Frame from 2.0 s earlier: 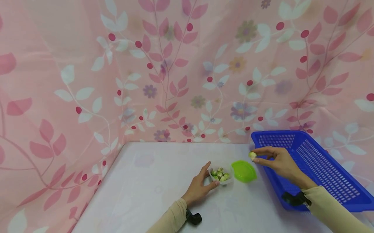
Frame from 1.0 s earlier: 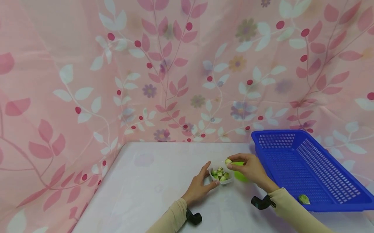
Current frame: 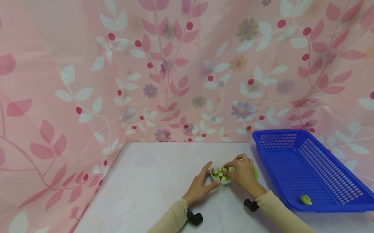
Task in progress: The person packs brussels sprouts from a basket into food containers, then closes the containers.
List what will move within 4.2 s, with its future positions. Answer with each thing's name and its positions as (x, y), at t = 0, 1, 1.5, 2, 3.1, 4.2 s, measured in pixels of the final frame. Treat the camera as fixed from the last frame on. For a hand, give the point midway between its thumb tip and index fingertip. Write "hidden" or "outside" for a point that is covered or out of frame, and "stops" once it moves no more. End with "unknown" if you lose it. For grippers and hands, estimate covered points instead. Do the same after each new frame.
right hand: (223, 171) (226, 170) (259, 165) (284, 174) (299, 195) (296, 198)

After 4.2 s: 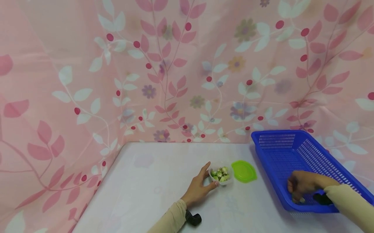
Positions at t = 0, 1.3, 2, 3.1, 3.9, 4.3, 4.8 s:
light green brussels sprout: (302, 199) (285, 182) (284, 172) (274, 156) (251, 156) (241, 157) (226, 160)
right hand: (295, 198) (283, 185) (282, 176) (274, 157) (252, 157) (240, 157) (226, 160)

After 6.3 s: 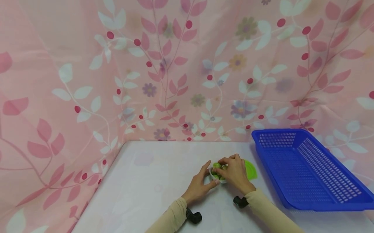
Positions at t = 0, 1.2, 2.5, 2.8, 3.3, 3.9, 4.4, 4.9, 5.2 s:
green plastic container lid: (250, 170) (250, 170) (244, 169) (244, 169) (245, 164) (234, 165) (225, 168) (222, 170) (223, 170)
right hand: (215, 167) (214, 168) (244, 169) (245, 172) (244, 166) (234, 165) (224, 170) (229, 165) (230, 166)

